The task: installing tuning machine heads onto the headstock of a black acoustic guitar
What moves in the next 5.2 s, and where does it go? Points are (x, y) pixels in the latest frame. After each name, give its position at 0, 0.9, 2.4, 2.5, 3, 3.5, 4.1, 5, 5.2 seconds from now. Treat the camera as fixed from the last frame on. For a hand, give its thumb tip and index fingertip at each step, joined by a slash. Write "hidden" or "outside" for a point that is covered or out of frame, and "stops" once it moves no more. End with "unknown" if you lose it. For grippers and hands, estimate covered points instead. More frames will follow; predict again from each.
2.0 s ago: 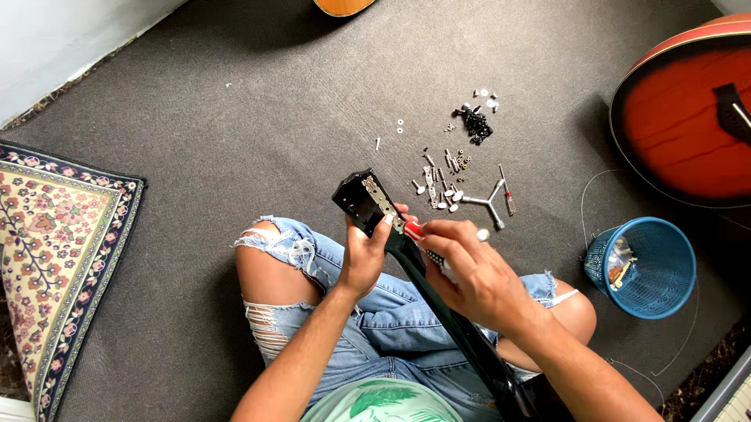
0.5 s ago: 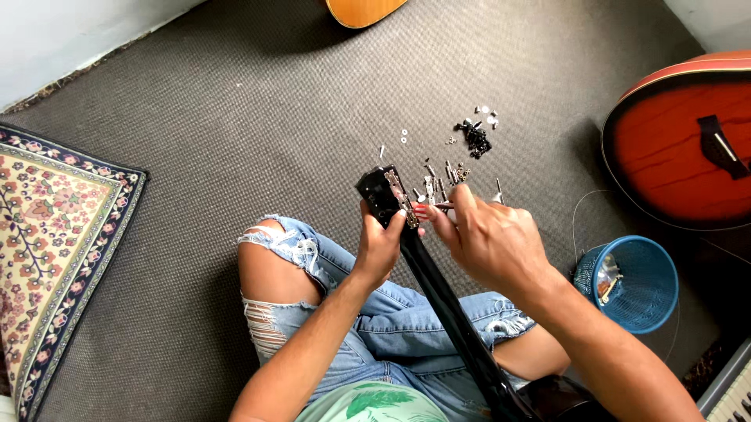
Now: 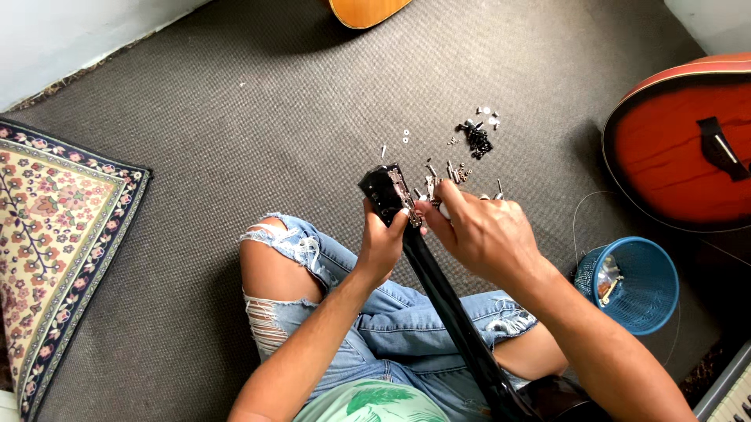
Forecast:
black acoustic guitar: (452, 314) (450, 314) (449, 318) (450, 318) (450, 320) (451, 318) (450, 316) (468, 319) (468, 318)
red and white handled screwdriver: (432, 207) (433, 210) (430, 216) (432, 215) (427, 215) (430, 216) (462, 215) (449, 315) (449, 314)
left hand: (409, 207)/(391, 193) (401, 209)/(386, 197) (401, 211)/(383, 196) (399, 213)/(380, 198) (402, 213)/(382, 195) (405, 214)/(383, 194) (396, 214)/(383, 198) (398, 214)/(401, 211) (398, 214)/(403, 209)
right hand: (427, 213)/(431, 194) (429, 222)/(445, 215) (425, 231)/(432, 213) (425, 222)/(443, 213) (426, 231)/(430, 197) (425, 227)/(440, 213) (467, 226)/(466, 203) (469, 332)/(448, 311) (469, 330)/(449, 310)

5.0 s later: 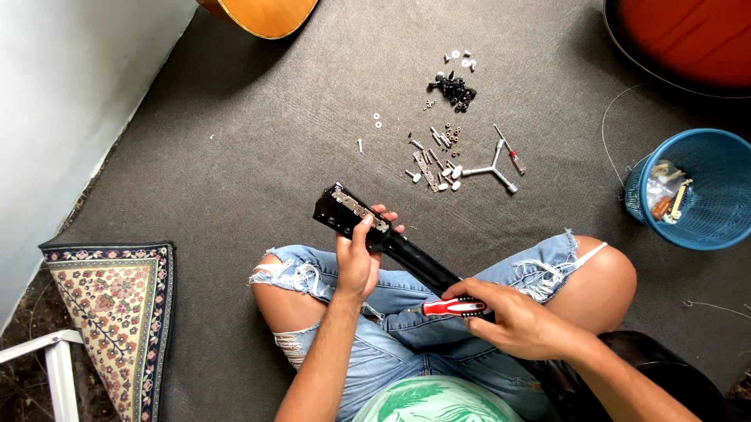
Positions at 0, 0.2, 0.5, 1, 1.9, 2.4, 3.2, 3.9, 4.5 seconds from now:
red and white handled screwdriver: (446, 307) (446, 306) (445, 307) (441, 310) (449, 317) (478, 285) (434, 179) (456, 153) (488, 199)
metal tuner mounting plate: (426, 170) (426, 170) (426, 170) (426, 170) (426, 170) (426, 170) (426, 170) (420, 139) (435, 173)
left hand: (368, 217)/(372, 211) (367, 217)/(373, 209) (354, 219)/(360, 206) (309, 220)/(294, 200) (365, 247)/(350, 235) (367, 245)/(351, 233) (366, 245)/(345, 227) (369, 243)/(347, 224) (366, 245)/(318, 224)
right hand: (471, 320)/(445, 303) (469, 319)/(445, 302) (464, 319)/(444, 303) (459, 324)/(439, 309) (461, 338)/(453, 313) (484, 300)/(464, 262) (432, 190)/(437, 185) (443, 162)/(453, 158) (455, 202)/(466, 198)

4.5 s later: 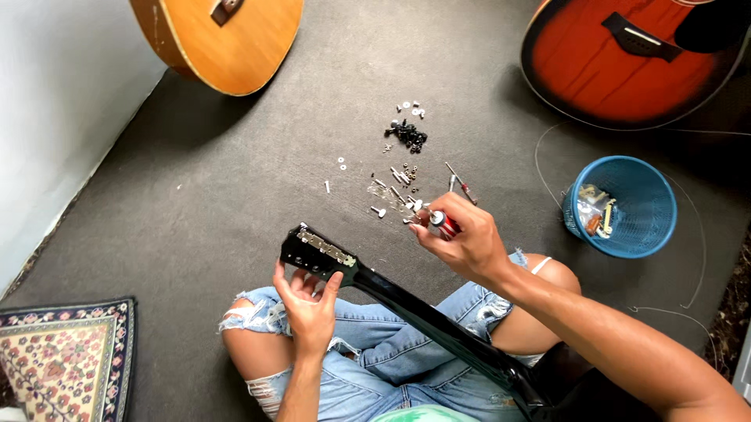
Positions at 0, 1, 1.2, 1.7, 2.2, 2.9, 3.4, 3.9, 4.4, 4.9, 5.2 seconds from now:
black acoustic guitar: (444, 333) (422, 330) (416, 339) (419, 342) (423, 341) stops
red and white handled screwdriver: (440, 222) (368, 270) (346, 284) (342, 283) (344, 285) (344, 283) (350, 285) (371, 296) (351, 291) stops
metal tuner mounting plate: (393, 203) (322, 261) (300, 271) (300, 268) (303, 267) (304, 265) stops
left hand: (337, 276)/(289, 260) (338, 283)/(269, 254) (331, 286)/(262, 253) (301, 273)/(272, 247) (300, 269)/(275, 248) stops
right hand: (413, 227)/(422, 223) (345, 279)/(360, 271) (326, 294)/(341, 284) (324, 289)/(335, 280) (331, 289)/(331, 279) (332, 287)/(333, 278) (335, 289)/(336, 279) (365, 296)/(356, 286) (342, 290)/(337, 279) stops

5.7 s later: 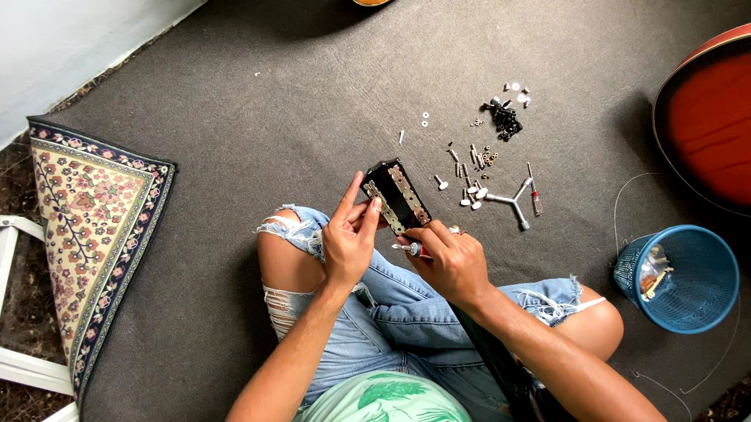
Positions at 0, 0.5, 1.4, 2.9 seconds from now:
black acoustic guitar: (474, 328) (477, 326) (473, 314) (435, 305)
red and white handled screwdriver: (417, 250) (424, 256) (496, 132) (385, 198)
metal tuner mounting plate: (384, 207) (385, 209) (373, 217) (377, 225)
right hand: (407, 242)/(410, 237) (412, 241)/(414, 235) (493, 137)/(488, 140) (370, 207)/(364, 197)

